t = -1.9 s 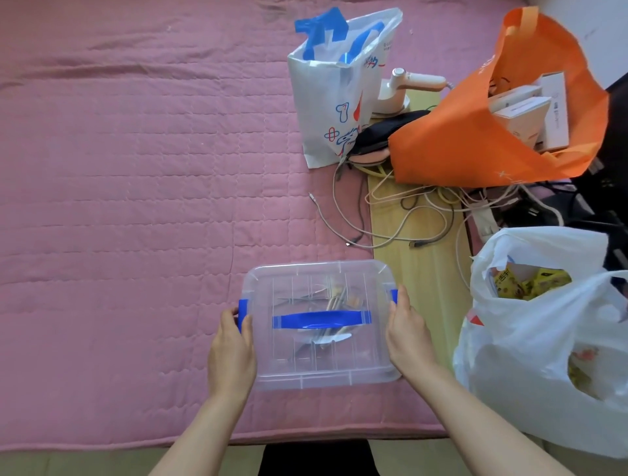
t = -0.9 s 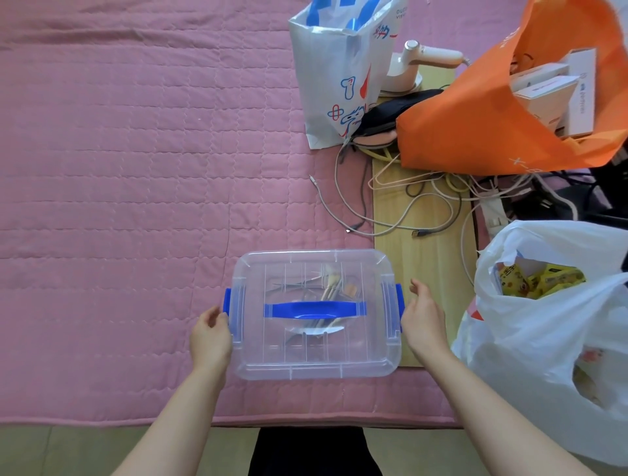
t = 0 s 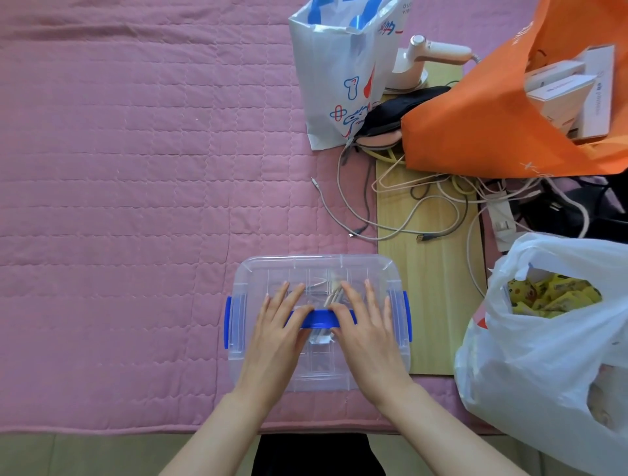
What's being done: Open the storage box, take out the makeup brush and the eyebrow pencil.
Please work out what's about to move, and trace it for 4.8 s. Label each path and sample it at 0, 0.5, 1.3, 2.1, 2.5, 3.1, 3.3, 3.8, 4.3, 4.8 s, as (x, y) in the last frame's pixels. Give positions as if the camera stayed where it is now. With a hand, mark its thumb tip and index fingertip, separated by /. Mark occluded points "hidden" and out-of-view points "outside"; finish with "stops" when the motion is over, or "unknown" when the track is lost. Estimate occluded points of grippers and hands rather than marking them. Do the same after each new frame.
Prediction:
clear box lid with blue handle: (318, 320) (319, 245) (316, 214) stops
clear square case of pink eyeshadow: hidden hidden (312, 307) (312, 307) (312, 307) (312, 307) (312, 307) (307, 310) (302, 314) (298, 318)
left hand: (307, 330)/(310, 311) (307, 253)/(310, 234) (304, 211)/(307, 204) (293, 206)/(305, 190) (291, 250)/(301, 234) (306, 325)/(310, 319) (305, 324)/(305, 317) (304, 321)/(318, 295) (291, 318)/(297, 307) (291, 317)/(294, 315)
right hand: (343, 343)/(337, 315) (341, 254)/(339, 237) (329, 213)/(327, 201) (337, 207)/(341, 184) (344, 258)/(344, 227) (357, 340)/(345, 316) (362, 337)/(348, 319) (354, 322)/(346, 311) (359, 315)/(347, 301) (348, 306)/(347, 287)

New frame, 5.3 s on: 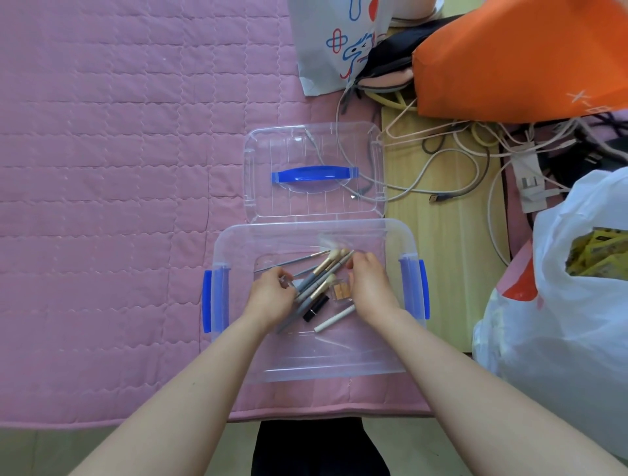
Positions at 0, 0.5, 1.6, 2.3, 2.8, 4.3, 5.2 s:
white and gray eyebrow pencils: (335, 316) (335, 316) (325, 296) (332, 321) (328, 326) (323, 267) outside
black lipstick tube: (315, 308) (315, 308) (315, 308) (314, 305) (295, 295) (282, 291) hidden
left hand: (287, 287)/(293, 280) (286, 289)/(283, 292) (286, 290)/(291, 286) (307, 307)/(306, 297) (287, 300)/(284, 296) (274, 300)/(279, 291) unknown
right hand: (355, 272)/(351, 261) (343, 296)/(347, 276) (339, 303)/(327, 296) (355, 302)/(341, 291) (348, 313)/(337, 301) (350, 277)/(338, 266) unknown

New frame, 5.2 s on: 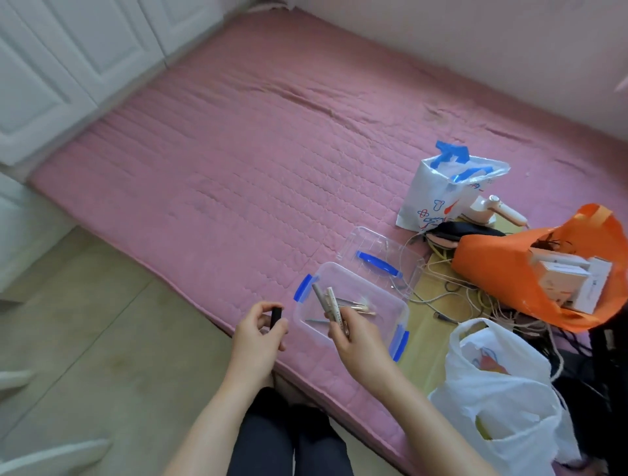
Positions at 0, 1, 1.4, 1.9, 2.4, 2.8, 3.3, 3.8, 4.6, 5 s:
white and gray eyebrow pencils: (330, 305) (96, 279) outside outside outside outside outside outside outside outside
black lipstick tube: (276, 317) outside outside outside outside outside outside outside outside outside
left hand: (283, 323)/(285, 310) outside outside outside outside outside outside outside outside outside
right hand: (331, 321)/(324, 322) (18, 296)/(38, 304) outside outside outside outside outside outside outside outside

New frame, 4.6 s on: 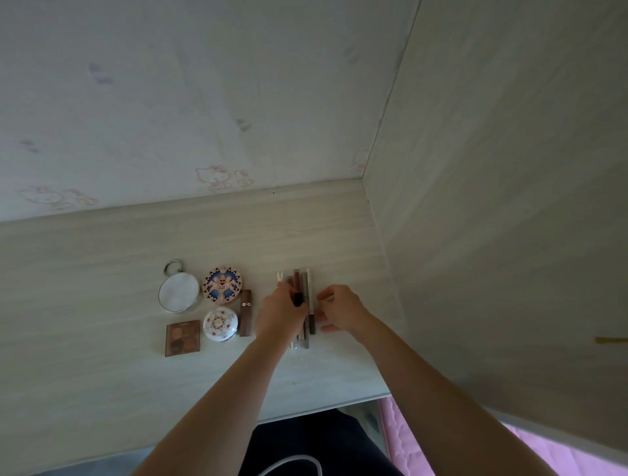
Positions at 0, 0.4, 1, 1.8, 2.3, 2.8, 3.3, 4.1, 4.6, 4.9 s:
black lipstick tube: (297, 299) (320, 293) (336, 281) (327, 282) (327, 282) (327, 282) (327, 282) (327, 282) hidden hidden
clear square case of orange eyeshadow: hidden (349, 310) (355, 309) (360, 301) (351, 303) (349, 300) (354, 300) (354, 300) hidden hidden
left hand: (300, 301)/(296, 297) (325, 295)/(319, 288) (332, 278)/(335, 275) (334, 311)/(341, 301) (329, 312)/(333, 302) (318, 321)/(324, 307) (307, 342)/(319, 312) outside outside outside
right hand: (325, 302)/(319, 298) (345, 320)/(342, 303) (347, 318)/(346, 294) (356, 296)/(357, 296) (351, 297)/(360, 299) (353, 291)/(366, 294) (346, 335)/(354, 312) outside outside outside

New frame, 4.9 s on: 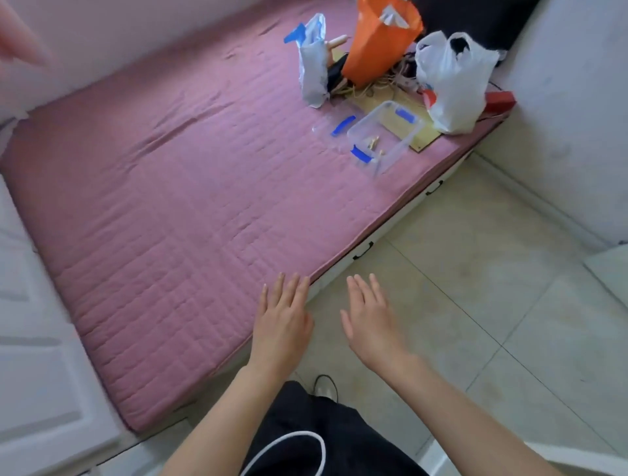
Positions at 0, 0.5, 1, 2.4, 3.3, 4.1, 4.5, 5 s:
left hand: (306, 307)/(302, 271) (382, 227)/(389, 201) (428, 165)/(437, 152) (446, 90)/(442, 87) (375, 127)/(371, 129) (358, 156)/(356, 157) (358, 159)/(355, 159) (363, 156)/(361, 158)
right hand: (342, 306)/(352, 272) (415, 247)/(436, 226) (464, 191)/(488, 179) (481, 79)/(480, 67) (400, 113)/(388, 109) (381, 158)/(376, 160) (383, 147)/(380, 151) (385, 150)/(380, 147)

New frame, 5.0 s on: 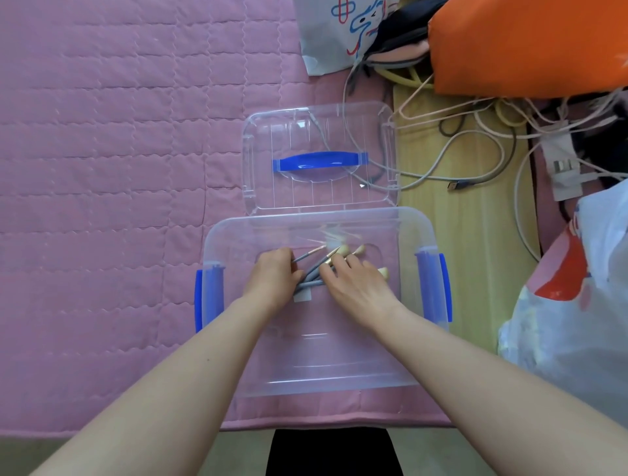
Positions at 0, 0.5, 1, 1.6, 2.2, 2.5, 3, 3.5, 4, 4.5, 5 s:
bunch of thick gray makeup brushes: (325, 271) (333, 279) (334, 296) (334, 302) (333, 309) (338, 402) hidden hidden hidden hidden hidden
pair of thin gray makeup brushes: (303, 257) (309, 264) (312, 260) (308, 266) (270, 256) (112, 415) hidden hidden hidden hidden hidden
left hand: (298, 270)/(291, 270) (290, 267)/(288, 265) (295, 269)/(289, 261) (293, 275)/(294, 283) (262, 274)/(272, 298) (124, 452)/(158, 436) unknown
right hand: (350, 298)/(343, 287) (357, 308)/(354, 301) (350, 297)/(353, 305) (356, 317)/(349, 312) (340, 313)/(347, 301) (351, 432)/(377, 451) unknown

